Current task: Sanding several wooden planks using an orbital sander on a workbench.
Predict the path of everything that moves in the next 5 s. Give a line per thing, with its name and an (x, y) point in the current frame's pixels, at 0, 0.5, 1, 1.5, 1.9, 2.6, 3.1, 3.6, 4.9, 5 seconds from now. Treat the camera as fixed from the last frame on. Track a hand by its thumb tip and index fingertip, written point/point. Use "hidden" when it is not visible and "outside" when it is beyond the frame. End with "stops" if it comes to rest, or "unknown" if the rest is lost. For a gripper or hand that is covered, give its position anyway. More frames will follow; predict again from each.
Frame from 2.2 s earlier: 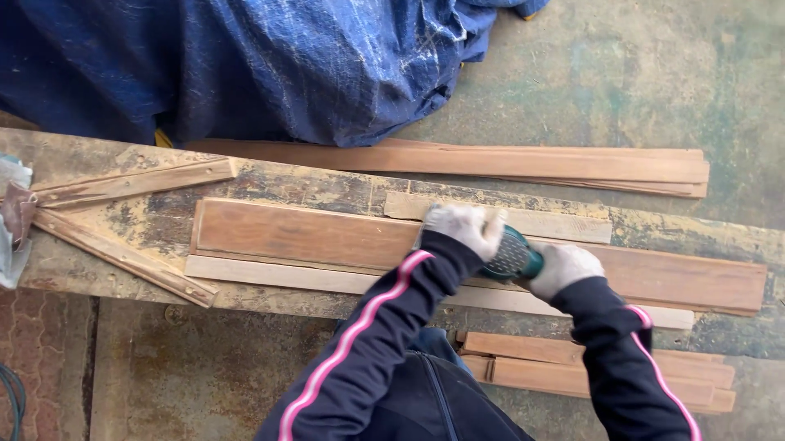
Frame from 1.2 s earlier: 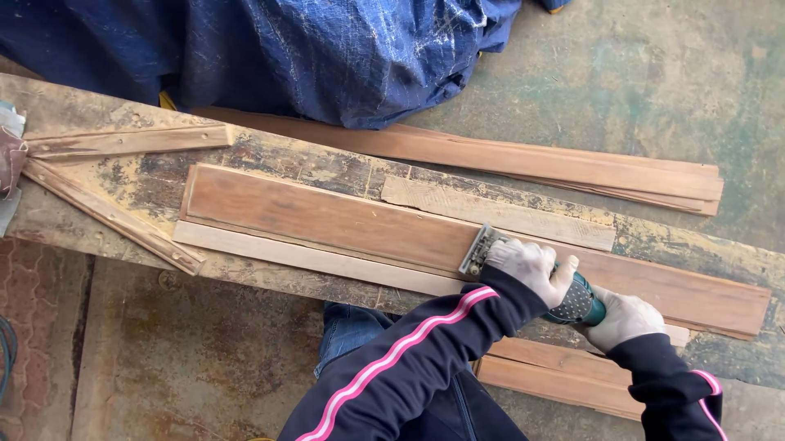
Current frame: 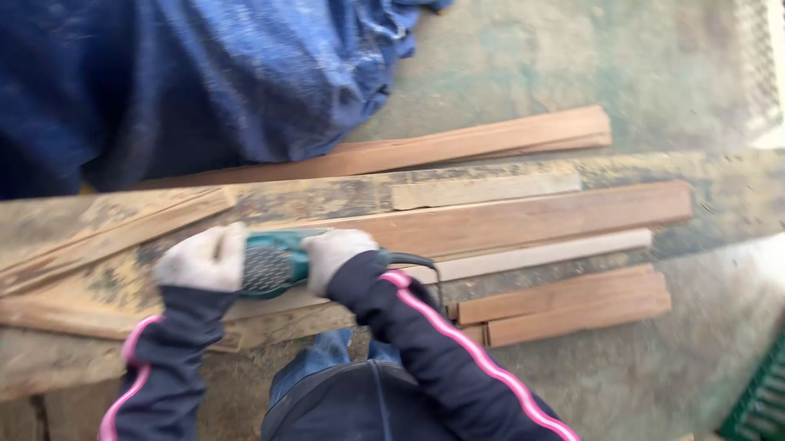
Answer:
teal corded orbital sander: (267, 265) (336, 260) (451, 231) (584, 207) (648, 209) (712, 182) (700, 200) (699, 209) (688, 208) (684, 212)
left hand: (240, 226)/(238, 239) (312, 217)/(309, 221) (440, 188)/(425, 198) (590, 177)/(568, 186) (659, 178)/(635, 191) (739, 153)/(709, 161) (729, 175)/(702, 179) (730, 180)/(700, 185) (714, 177)/(687, 183) (712, 182)/(685, 187)
right hand: (323, 273)/(316, 257) (385, 272)/(381, 261) (493, 250)/(488, 242) (608, 225)/(597, 214) (657, 226)/(658, 217) (704, 207)/(708, 202) (689, 222)/(695, 222) (689, 231)/(695, 231) (680, 228)/(684, 230) (678, 233)/(681, 236)

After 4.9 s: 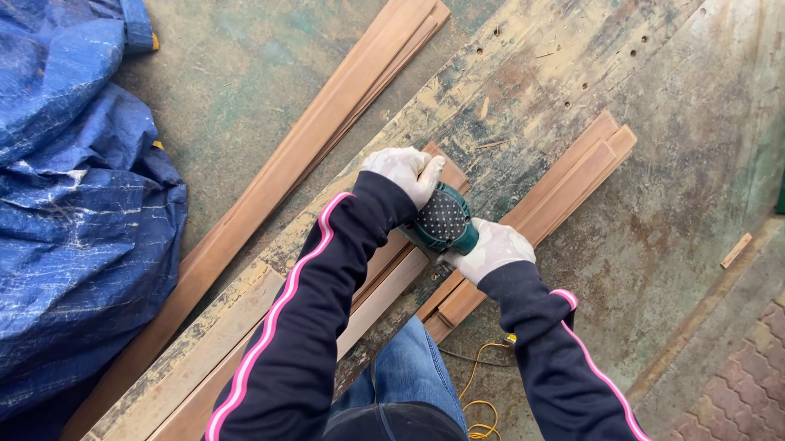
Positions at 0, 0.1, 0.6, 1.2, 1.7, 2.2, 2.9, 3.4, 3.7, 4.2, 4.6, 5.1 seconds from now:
teal corded orbital sander: (442, 217) (439, 226) (429, 166) (453, 186) (457, 170) (350, 267) (346, 329) outside outside (296, 367) (291, 389) (260, 430)
left hand: (442, 162)/(426, 180) (439, 174)/(423, 190) (415, 114)/(406, 136) (442, 135)/(429, 158) (440, 123)/(428, 145) (305, 254)/(312, 260) (270, 348)/(282, 354) outside outside (228, 385)/(252, 389) (206, 419)/(236, 415) outside
right hand: (443, 254)/(464, 233) (446, 258)/(466, 242) (450, 199)/(460, 176) (461, 218)/(478, 195) (473, 204)/(483, 179) (400, 257)/(393, 243) (391, 313)/(372, 283) (238, 420)/(228, 399) (228, 433)/(218, 404) (333, 353)/(310, 327) (336, 368)/(322, 341) (304, 412)/(293, 383)

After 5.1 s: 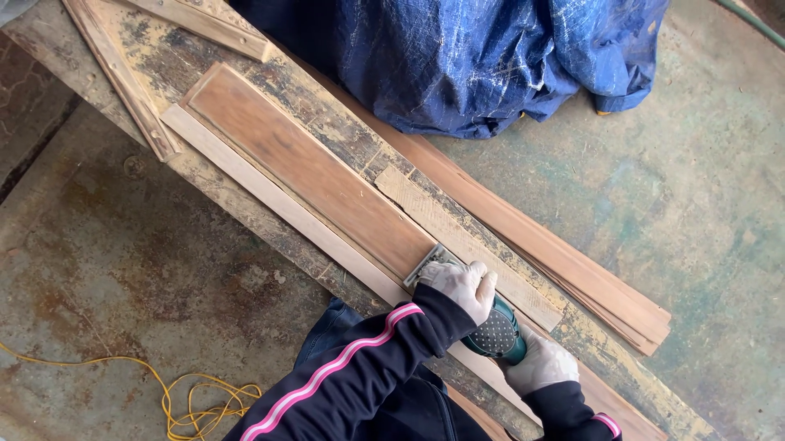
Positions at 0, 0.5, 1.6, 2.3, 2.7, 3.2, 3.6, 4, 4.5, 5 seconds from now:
teal corded orbital sander: (492, 328) (462, 290) (349, 169) (253, 104) (285, 137) (452, 266) (540, 348) (570, 388) (502, 332) (420, 263)
left hand: (494, 274)/(479, 280) (459, 232)/(446, 240) (340, 105)/(339, 122) (243, 38)/(257, 57) (284, 80)/(295, 97) (462, 210)/(455, 217) (561, 292)/(538, 297) (586, 335)/(566, 336) (509, 278)/(494, 283) (420, 206)/(410, 214)
right hand: (493, 356)/(508, 338) (462, 317)/(483, 297) (357, 204)/(380, 185) (284, 146)/(296, 139) (320, 184)/(327, 178) (472, 309)/(478, 281) (531, 379)/(552, 360) (555, 411)/(576, 400) (497, 363)/(520, 348) (421, 298)/(443, 281)

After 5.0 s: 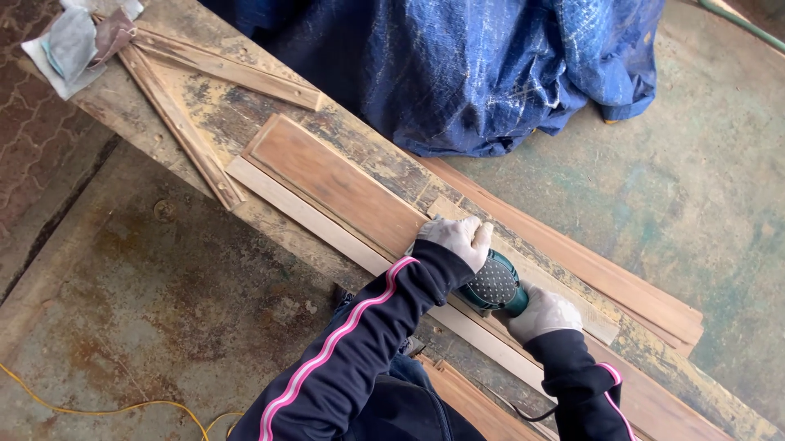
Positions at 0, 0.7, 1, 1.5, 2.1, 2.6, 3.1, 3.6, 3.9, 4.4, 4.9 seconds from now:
teal corded orbital sander: (489, 279) (366, 201) (307, 167) (265, 156) (442, 274) (580, 362) (642, 399) (601, 365) (546, 330) (495, 294) (639, 398)
left hand: (488, 225)/(474, 233) (356, 140)/(355, 154) (296, 107)/(300, 122) (259, 105)/(273, 120) (441, 220)/(442, 227) (595, 315)/(577, 320) (657, 359)/(632, 357) (606, 317)/(592, 323) (548, 283)/(539, 290) (495, 246)/(495, 251) (651, 351)/(627, 351)
right hand: (493, 313)/(510, 294) (376, 233)/(395, 216) (324, 203)/(345, 187) (312, 191)/(318, 185) (469, 308)/(475, 296) (585, 389)/(595, 374) (637, 424)/(647, 403) (601, 391)/(612, 371) (552, 355)/(565, 339) (513, 327)/(524, 312) (630, 423)/(643, 406)

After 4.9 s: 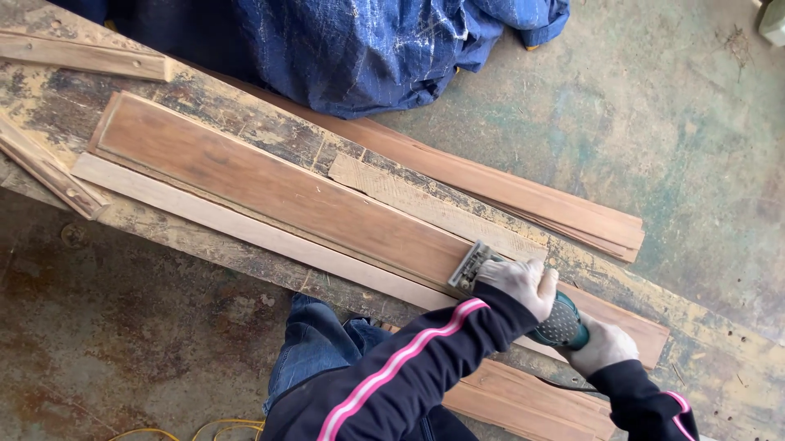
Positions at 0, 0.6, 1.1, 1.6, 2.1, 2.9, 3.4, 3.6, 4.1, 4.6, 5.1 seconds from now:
teal corded orbital sander: (553, 318) (436, 253) (325, 204) (509, 263) (558, 288) (290, 171) (105, 115) (88, 126) (342, 235) (553, 327) (499, 321)
left hand: (551, 270)/(532, 274) (418, 203)/(413, 213) (298, 148)/(300, 161) (499, 210)/(486, 223) (552, 237)/(537, 246) (252, 105)/(260, 122) (57, 44)/(84, 54) (59, 62)/(93, 84) (327, 179)/(336, 182) (552, 279)/(537, 284) (491, 270)/(477, 277)
right hand: (552, 344)/(565, 325) (454, 276)/(464, 253) (353, 234)/(366, 206) (510, 291)/(529, 275) (561, 316)/(575, 298) (310, 209)/(328, 182) (152, 151)/(171, 139) (160, 160)/(168, 156) (392, 272)/(391, 256) (553, 353)/(564, 330) (508, 345)/(520, 317)

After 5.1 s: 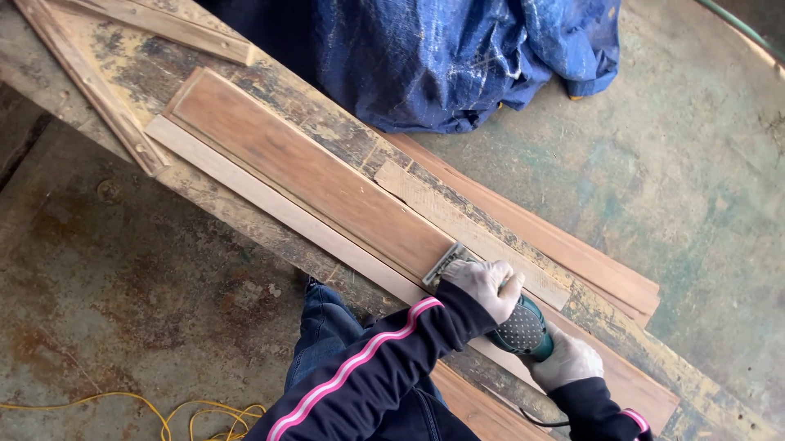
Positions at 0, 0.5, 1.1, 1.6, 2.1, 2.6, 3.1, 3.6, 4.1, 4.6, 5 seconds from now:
teal corded orbital sander: (516, 327) (387, 236) (241, 123) (211, 83) (348, 182) (249, 111) (265, 110) (201, 80) (294, 141) (171, 73) (229, 106)
left hand: (521, 277)/(505, 281) (373, 182)/(369, 186) (210, 49)/(217, 73) outside/(185, 37) (316, 106)/(303, 109) (208, 30)/(208, 48) (222, 30)/(225, 53) outside/(159, 11) (252, 60)/(253, 82) outside/(126, 7) (186, 23)/(190, 48)
right hand: (518, 354)/(533, 330) (394, 268)/(415, 240) (255, 164)/(283, 144) (231, 135)/(260, 112) (344, 216)/(372, 198) (243, 150)/(276, 127) (262, 153)/(293, 132) (201, 121)/(235, 99) (289, 178)/(318, 161) (164, 116)/(203, 96) (228, 151)/(260, 130)

